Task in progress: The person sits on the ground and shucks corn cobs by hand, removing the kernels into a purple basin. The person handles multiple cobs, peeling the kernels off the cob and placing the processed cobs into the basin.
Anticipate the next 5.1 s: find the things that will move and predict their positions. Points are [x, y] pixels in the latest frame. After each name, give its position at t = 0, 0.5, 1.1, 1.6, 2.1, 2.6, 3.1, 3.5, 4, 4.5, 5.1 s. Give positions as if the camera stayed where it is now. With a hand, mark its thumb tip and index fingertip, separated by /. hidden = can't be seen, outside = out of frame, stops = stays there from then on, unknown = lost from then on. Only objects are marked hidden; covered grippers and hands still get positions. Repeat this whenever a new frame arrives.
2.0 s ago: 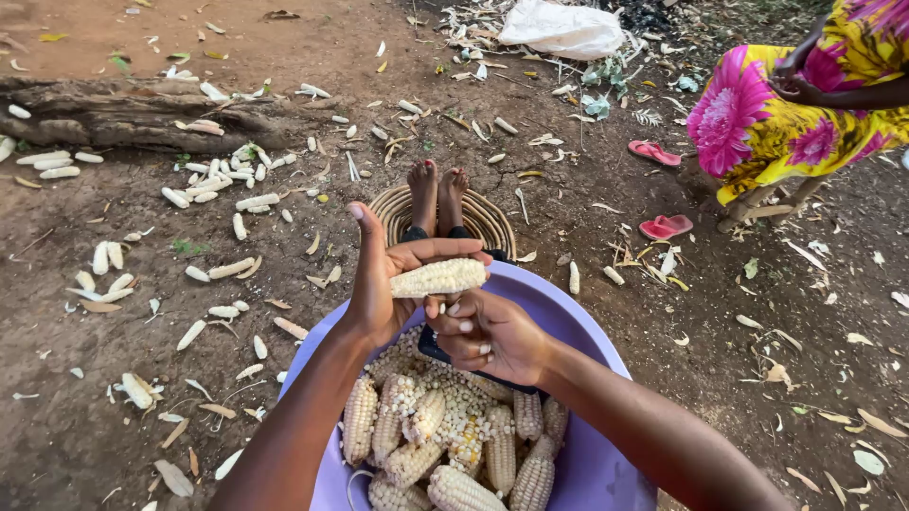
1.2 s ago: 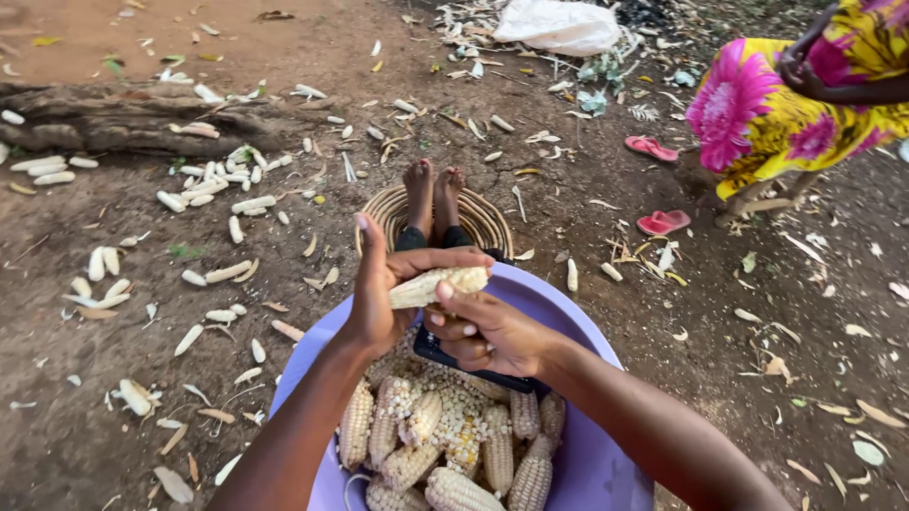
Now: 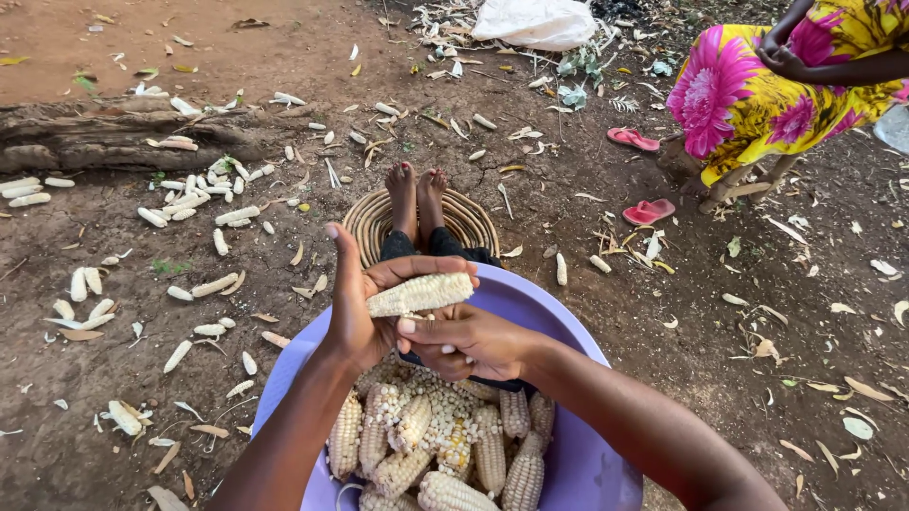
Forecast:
left hand: [338, 219]/[459, 252] [350, 223]/[465, 257] [350, 226]/[465, 258] [346, 223]/[465, 253] [346, 228]/[460, 253] [354, 238]/[458, 249] [348, 256]/[463, 265] [355, 253]/[469, 264] [355, 250]/[474, 265] [360, 239]/[468, 277] [358, 234]/[465, 277]
right hand: [408, 319]/[413, 347] [415, 300]/[415, 332] [418, 307]/[425, 329] [418, 306]/[443, 322] [425, 307]/[439, 327] [427, 311]/[421, 332] [420, 327]/[451, 328] [442, 269]/[431, 337] [428, 305]/[433, 330] [430, 317]/[421, 334] [429, 288]/[427, 338]

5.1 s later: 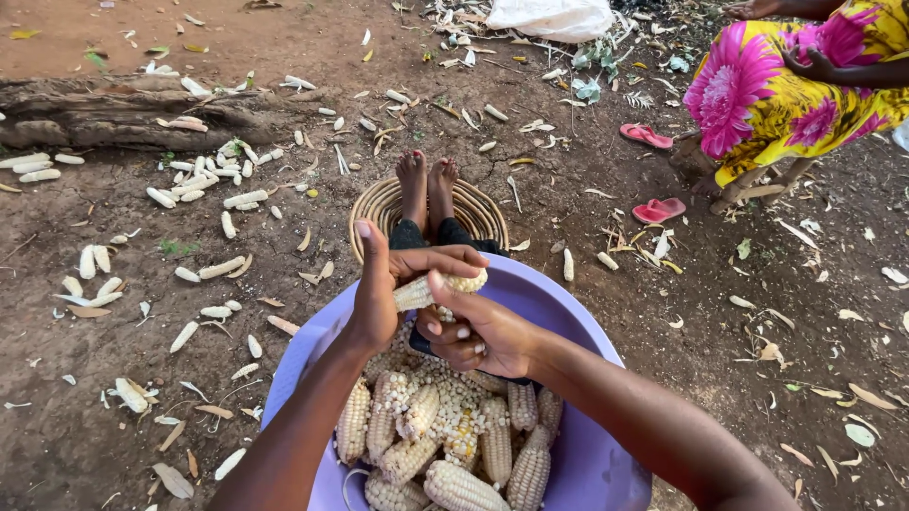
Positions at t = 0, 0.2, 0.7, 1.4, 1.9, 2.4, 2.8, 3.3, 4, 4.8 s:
partly shelled white corn cob: [439, 287] [438, 284] [440, 284] [436, 283] [435, 281] [433, 283] stops
left hand: [370, 219]/[475, 267] [366, 213]/[473, 262] [362, 218]/[474, 264] [353, 216]/[469, 259] [353, 213]/[466, 256] [350, 207]/[469, 255] [336, 221]/[458, 238] [333, 216]/[457, 238] [341, 218]/[454, 237] [345, 208]/[467, 248]
right hand: [439, 277]/[435, 327] [429, 293]/[436, 331] [429, 294]/[431, 322] [438, 284]/[425, 324] [442, 275]/[429, 321] [432, 296]/[428, 322] [444, 268]/[445, 309] [437, 291]/[441, 306] [465, 247]/[448, 302] [453, 288]/[439, 309]

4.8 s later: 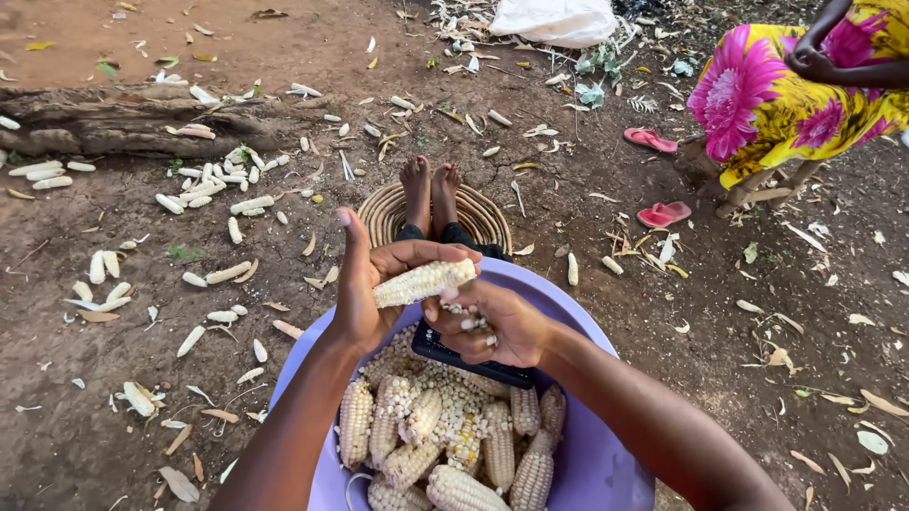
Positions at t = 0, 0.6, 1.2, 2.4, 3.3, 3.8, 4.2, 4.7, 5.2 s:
partly shelled white corn cob: [425, 282] [419, 283] [417, 283] [415, 282] [406, 282] [406, 283] [415, 287] [413, 291] [409, 284]
left hand: [342, 215]/[463, 252] [334, 215]/[458, 249] [328, 222]/[449, 230] [331, 221]/[448, 235] [349, 265]/[448, 237] [342, 257]/[448, 245] [373, 281]/[453, 255] [361, 278]/[457, 251] [337, 240]/[455, 241]
right hand: [451, 291]/[437, 312] [449, 280]/[443, 309] [472, 248]/[440, 312] [471, 232]/[426, 299] [478, 254]/[444, 294] [461, 289]/[444, 300] [464, 287]/[453, 294] [456, 259]/[439, 312] [452, 267]/[435, 308]

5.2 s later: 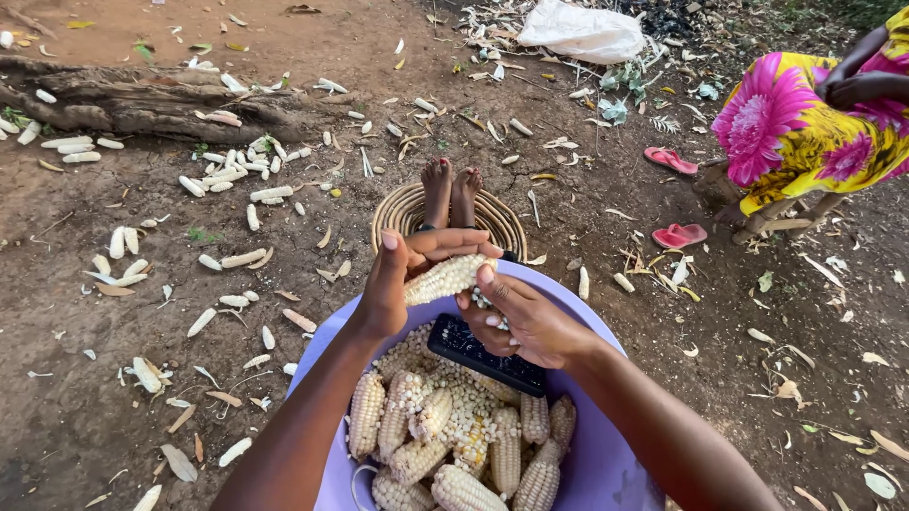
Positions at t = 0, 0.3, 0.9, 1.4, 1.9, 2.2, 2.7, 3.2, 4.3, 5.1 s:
partly shelled white corn cob: [447, 278] [450, 277] [448, 279] [459, 287] [460, 288] [465, 289] [461, 285] [472, 290] [472, 291] [463, 277]
left hand: [385, 229]/[493, 240] [366, 228]/[492, 239] [374, 225]/[490, 237] [400, 238]/[501, 247] [375, 225]/[499, 247] [404, 234]/[509, 250] [379, 210]/[497, 244] [401, 241]/[508, 255] [435, 266]/[509, 269] [442, 311]/[493, 255]
right hand: [486, 266]/[466, 305] [482, 274]/[463, 312] [475, 279]/[464, 313] [485, 274]/[468, 319] [483, 281]/[465, 323] [477, 282]/[472, 319] [464, 303]/[458, 327] [475, 288]/[468, 328] [480, 284]/[458, 328] [471, 293]/[465, 316]

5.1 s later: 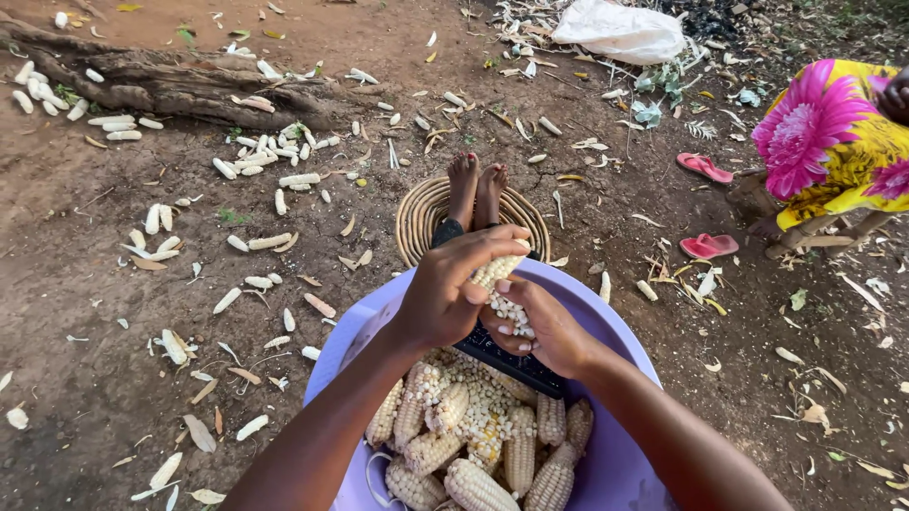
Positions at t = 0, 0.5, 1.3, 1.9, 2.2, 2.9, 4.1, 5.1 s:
partly shelled white corn cob: [496, 268] [490, 277] [490, 282] [486, 285] [493, 276] [490, 279] [482, 275] [479, 279]
left hand: [476, 301]/[526, 249] [493, 320]/[523, 256] [469, 278]/[527, 262] [445, 232]/[523, 259] [430, 218]/[532, 250] [417, 213]/[523, 249] [407, 213]/[518, 235] [400, 209]/[515, 245]
right hand: [500, 286]/[493, 309] [503, 285]/[482, 305] [515, 269]/[482, 310] [534, 255]/[477, 317] [518, 265]/[483, 309] [519, 269]/[482, 312] [546, 246]/[489, 302] [522, 268]/[492, 293]

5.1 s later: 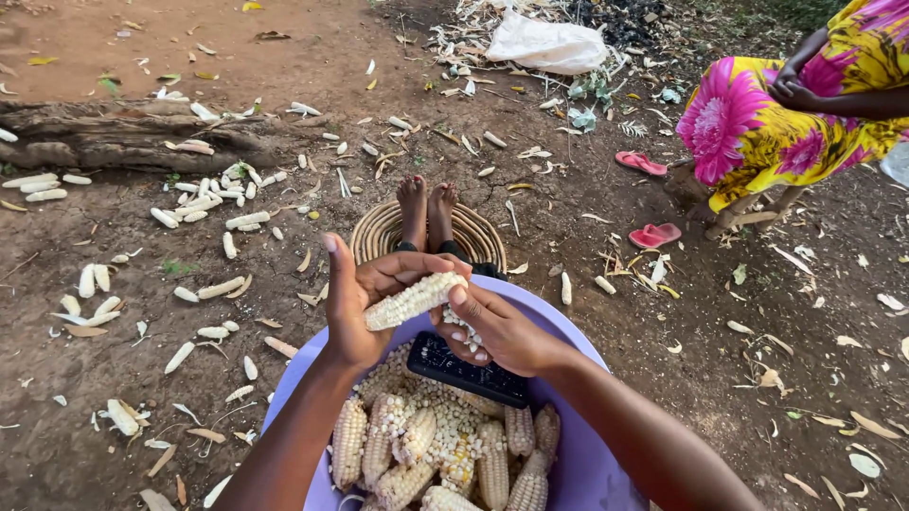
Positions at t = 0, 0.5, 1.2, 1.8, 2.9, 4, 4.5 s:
left hand: [325, 240]/[448, 261] [325, 235]/[452, 261] [328, 236]/[454, 253] [324, 241]/[451, 256] [348, 244]/[454, 259] [333, 238]/[450, 260] [332, 229]/[450, 261]
right hand: [458, 283]/[434, 310] [464, 288]/[436, 307] [468, 278]/[440, 313] [478, 275]/[448, 317] [477, 282]/[469, 319] [455, 283]/[439, 309] [439, 305]/[434, 325]

